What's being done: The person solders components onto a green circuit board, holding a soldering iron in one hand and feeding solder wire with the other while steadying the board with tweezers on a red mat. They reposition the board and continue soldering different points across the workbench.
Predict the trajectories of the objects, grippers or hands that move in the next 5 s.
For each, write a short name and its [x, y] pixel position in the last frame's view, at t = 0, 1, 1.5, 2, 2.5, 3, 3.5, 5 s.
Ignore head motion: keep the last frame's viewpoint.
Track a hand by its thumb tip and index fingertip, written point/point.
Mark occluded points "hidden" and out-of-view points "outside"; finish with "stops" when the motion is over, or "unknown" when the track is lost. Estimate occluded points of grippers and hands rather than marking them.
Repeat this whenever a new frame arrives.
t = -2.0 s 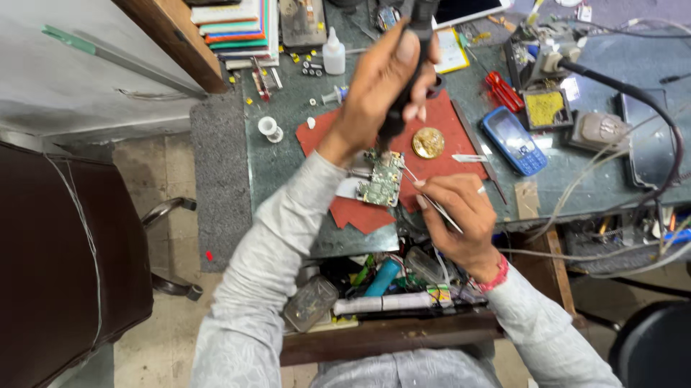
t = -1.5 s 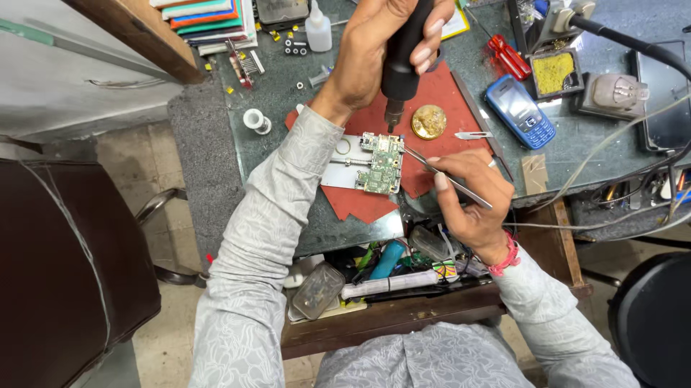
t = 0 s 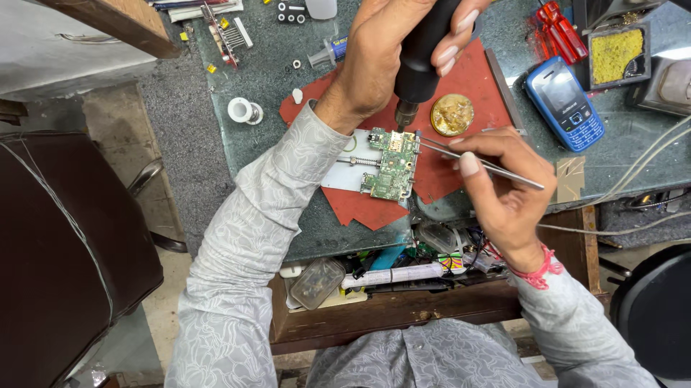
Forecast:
metal tweezers: [482, 164] [474, 164] [474, 168] [470, 168] [470, 169] [468, 171] [467, 171] [475, 171]
left hand: outside/[456, 25] outside/[474, 4] outside outside outside/[482, 1] outside/[465, 23] outside/[452, 40] outside/[439, 54]
right hand: [466, 157]/[463, 149] [455, 159]/[461, 148] [455, 161]/[461, 151] [451, 164]/[456, 154] [451, 164]/[454, 154] [450, 165]/[454, 155] [448, 167]/[451, 157] [457, 162]/[462, 154]

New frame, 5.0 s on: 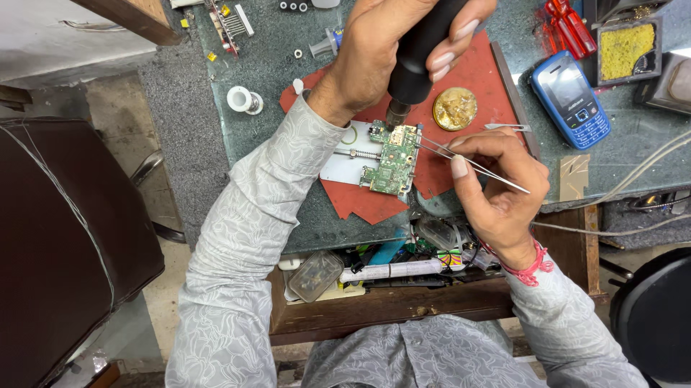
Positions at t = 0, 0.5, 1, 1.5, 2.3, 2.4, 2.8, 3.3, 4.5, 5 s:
black hot air gun: [417, 54] [418, 60] [417, 61] [412, 64] [410, 64] [407, 65] [406, 69] [404, 67] [407, 77] [406, 74]
metal tweezers: [475, 166] [470, 169] [466, 169] [462, 170] [462, 143] [463, 143] [454, 150] stops
left hand: outside/[440, 44] outside/[442, 51] outside/[440, 48] outside/[438, 51] outside/[442, 39] outside/[436, 46] outside/[436, 45] outside/[435, 42] outside/[460, 33] [421, 5]/[438, 51]
right hand: [457, 157]/[462, 149] [450, 162]/[453, 152] [446, 163]/[445, 149] [440, 166]/[446, 154] [439, 149]/[443, 134] [439, 148]/[444, 133] [432, 152]/[434, 138] stops

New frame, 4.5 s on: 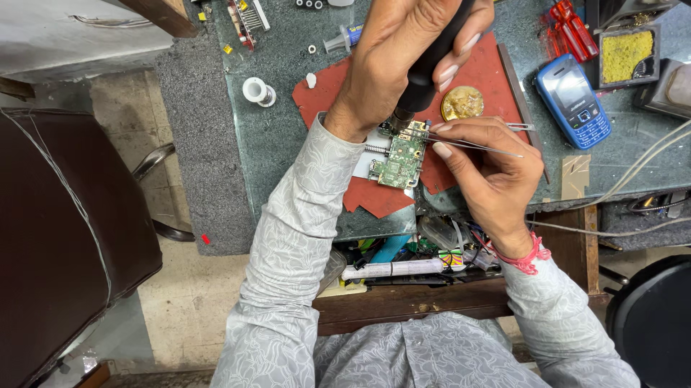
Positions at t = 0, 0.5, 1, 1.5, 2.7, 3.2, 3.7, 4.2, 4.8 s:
left hand: outside/[477, 22] outside/[456, 39] outside/[455, 42] outside/[455, 43] [445, 5]/[456, 46] [443, 2]/[455, 50] [446, 2]/[463, 45] stops

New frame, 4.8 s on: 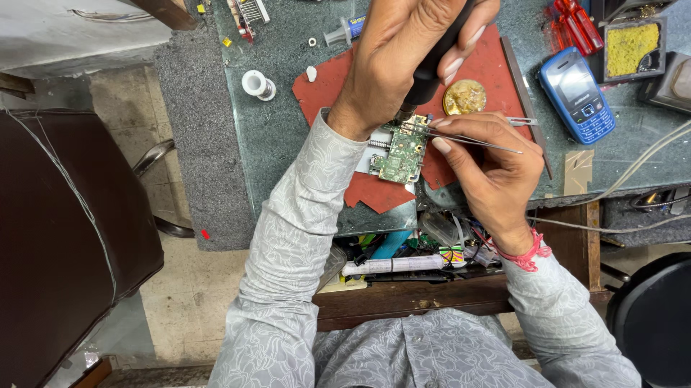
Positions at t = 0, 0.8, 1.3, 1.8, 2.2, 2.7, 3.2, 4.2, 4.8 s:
metal tweezers: [461, 138] [460, 139] [460, 139] [459, 139] [463, 142] [461, 138] [461, 138] [455, 163] [438, 166]
left hand: outside/[463, 36] outside/[457, 36] outside/[458, 38] outside/[460, 37] outside/[452, 49] [446, 2]/[458, 41] [447, 4]/[459, 41] outside/[461, 43] outside/[456, 46]
right hand: [439, 139]/[443, 125] [437, 140]/[441, 125] [439, 140]/[443, 125] [437, 141]/[441, 126] [441, 142]/[445, 130] [439, 138]/[443, 125] [439, 138]/[443, 125] [434, 153]/[442, 146] [420, 159]/[425, 148]

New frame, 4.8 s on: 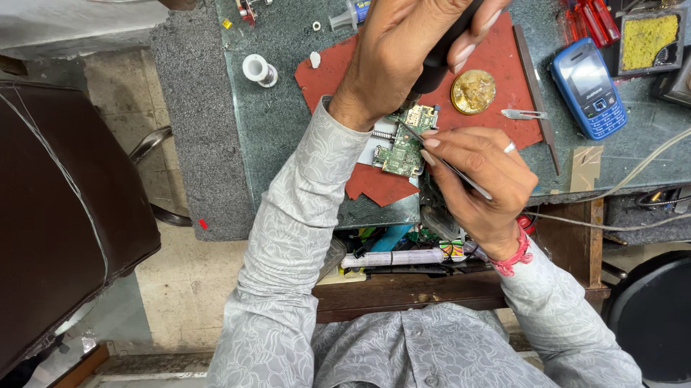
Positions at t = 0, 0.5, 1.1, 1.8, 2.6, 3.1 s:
metal tweezers: [446, 161] [448, 160] [449, 160] [456, 157] [455, 158] [467, 145]
right hand: [427, 152]/[433, 142] [430, 153]/[435, 143] [430, 151]/[436, 143] [439, 146]/[447, 139] [438, 148]/[445, 140] [442, 138]/[450, 126]

